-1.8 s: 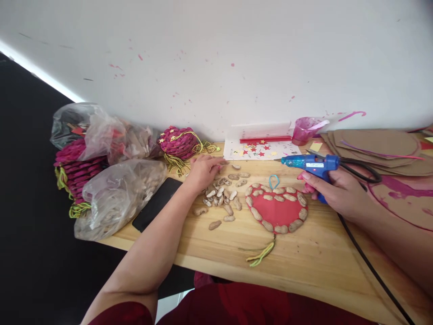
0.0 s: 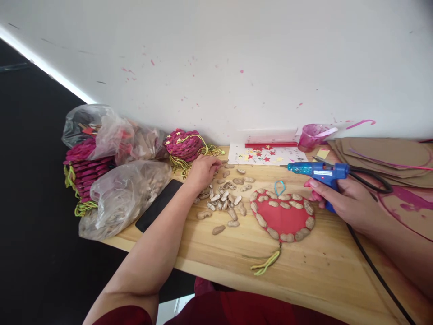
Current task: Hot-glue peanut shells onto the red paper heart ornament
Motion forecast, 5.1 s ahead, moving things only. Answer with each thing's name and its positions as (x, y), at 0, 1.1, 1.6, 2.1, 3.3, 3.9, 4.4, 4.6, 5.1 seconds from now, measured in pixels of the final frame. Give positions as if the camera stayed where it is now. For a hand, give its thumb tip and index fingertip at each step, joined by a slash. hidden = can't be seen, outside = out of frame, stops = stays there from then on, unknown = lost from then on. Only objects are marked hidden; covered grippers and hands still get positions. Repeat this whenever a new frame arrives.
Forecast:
blue hot glue gun: (321, 172) (322, 172) (321, 174) (321, 172) (320, 171) (332, 168) (328, 168) stops
red paper heart ornament: (282, 216) (282, 216) (282, 216) (282, 216) (282, 215) (289, 222) stops
left hand: (216, 166)/(222, 166) (217, 162)/(224, 157) (209, 156)/(212, 161) (229, 195)/(232, 198) (258, 224)/(262, 215) (238, 202)/(237, 206) (205, 168)/(207, 168) (207, 169)/(206, 170) (228, 178)/(228, 176)
right hand: (307, 181)/(311, 189) (306, 182)/(311, 189) (306, 181)/(311, 190) (304, 182)/(307, 186) (308, 180)/(310, 189) (316, 175)/(316, 184) (313, 177)/(317, 187) stops

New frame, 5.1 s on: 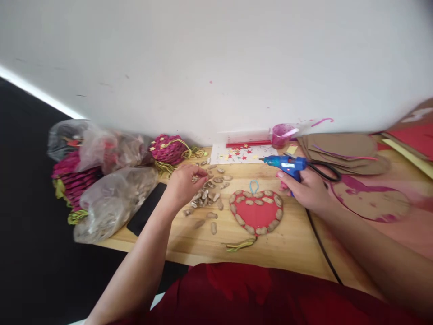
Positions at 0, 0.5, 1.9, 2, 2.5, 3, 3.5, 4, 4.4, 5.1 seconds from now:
peanut shell: (197, 179) (245, 206) stops
peanut shell: (221, 171) (221, 171) (221, 171) (221, 171) (221, 171) (221, 171) (225, 176) (226, 180) (257, 204) (269, 208)
left hand: (206, 177)/(206, 176) (240, 206)/(242, 205) (196, 178)/(197, 170) (193, 175)/(192, 173) (192, 170)/(197, 170) (207, 165)/(211, 167) (222, 174)/(225, 175) (225, 176)/(226, 179) (254, 200)/(253, 202) (267, 207)/(260, 208)

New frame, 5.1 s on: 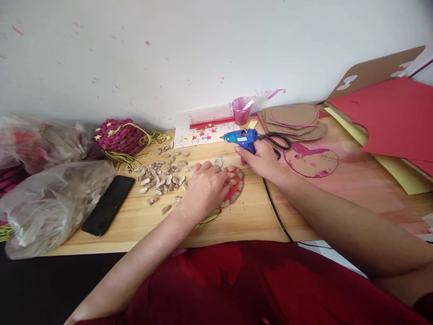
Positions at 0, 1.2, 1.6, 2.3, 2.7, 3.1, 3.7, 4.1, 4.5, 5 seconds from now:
peanut shell: (231, 182) (229, 185) (229, 185) (229, 185) (229, 185) (230, 185) (228, 192) stops
left hand: (230, 182)/(224, 184) (202, 182)/(205, 181) (202, 184)/(203, 185) (200, 188)/(203, 182) (210, 189)/(213, 189) (225, 187)/(229, 186) (220, 190)/(227, 190) (216, 190)/(226, 190) (211, 189)/(218, 185) (176, 186)/(174, 193)

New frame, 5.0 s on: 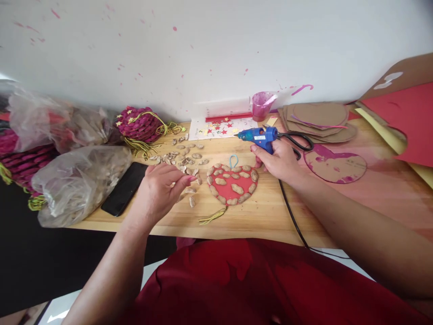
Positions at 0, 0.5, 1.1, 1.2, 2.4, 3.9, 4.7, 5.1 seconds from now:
peanut shell: (192, 201) (192, 201) (192, 201) (192, 201) (192, 201) (192, 201) (192, 200) (199, 195)
left hand: (192, 178)/(189, 184) (173, 197)/(177, 199) (182, 191)/(186, 189) (185, 188)/(188, 187) (191, 225)/(202, 210) (185, 195)/(183, 197) (188, 195)/(192, 198) (195, 191)/(198, 196)

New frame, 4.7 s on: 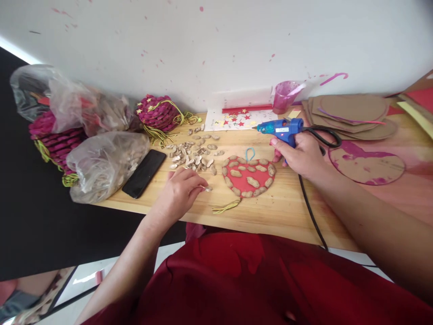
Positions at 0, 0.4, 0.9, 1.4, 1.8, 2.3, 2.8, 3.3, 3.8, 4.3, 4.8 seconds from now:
peanut shell: (206, 189) (214, 185) (265, 168) (264, 172) stops
left hand: (202, 184)/(206, 187) (210, 181)/(212, 185) (257, 169)/(260, 173) (258, 170)/(260, 176) (243, 163)/(243, 167) (248, 177)/(255, 178) (250, 177)/(257, 177) (227, 167)/(230, 170) (232, 172)/(234, 172) (230, 165)/(232, 165) (226, 191)/(231, 189)

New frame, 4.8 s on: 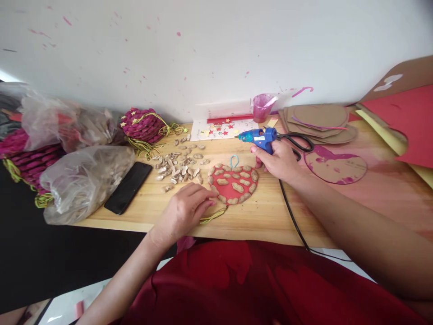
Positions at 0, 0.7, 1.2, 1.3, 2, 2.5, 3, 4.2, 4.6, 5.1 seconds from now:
blue hot glue gun: (259, 137) (260, 137) (260, 138) (260, 137) (259, 137) (259, 138) (259, 137) (259, 138) (269, 130) (271, 134)
peanut shell: (245, 181) (245, 181) (245, 181) (245, 181) (245, 181) (245, 181) (245, 181) (250, 179) (237, 165) (217, 142)
left hand: (212, 200)/(217, 197) (235, 218)/(236, 216) (212, 181)/(226, 175) (213, 181)/(228, 176) (229, 182)/(241, 178) (234, 179)/(246, 174) (232, 168)/(228, 178) (248, 178)/(244, 183) (238, 163)/(237, 164) (223, 142)/(220, 149)
right hand: (251, 148)/(255, 153) (250, 148)/(255, 154) (251, 148)/(255, 154) (251, 148)/(255, 154) (252, 148)/(256, 154) (251, 147)/(257, 155) (251, 147)/(254, 151) (251, 147)/(257, 156) (256, 139)/(260, 148) (258, 146)/(257, 155)

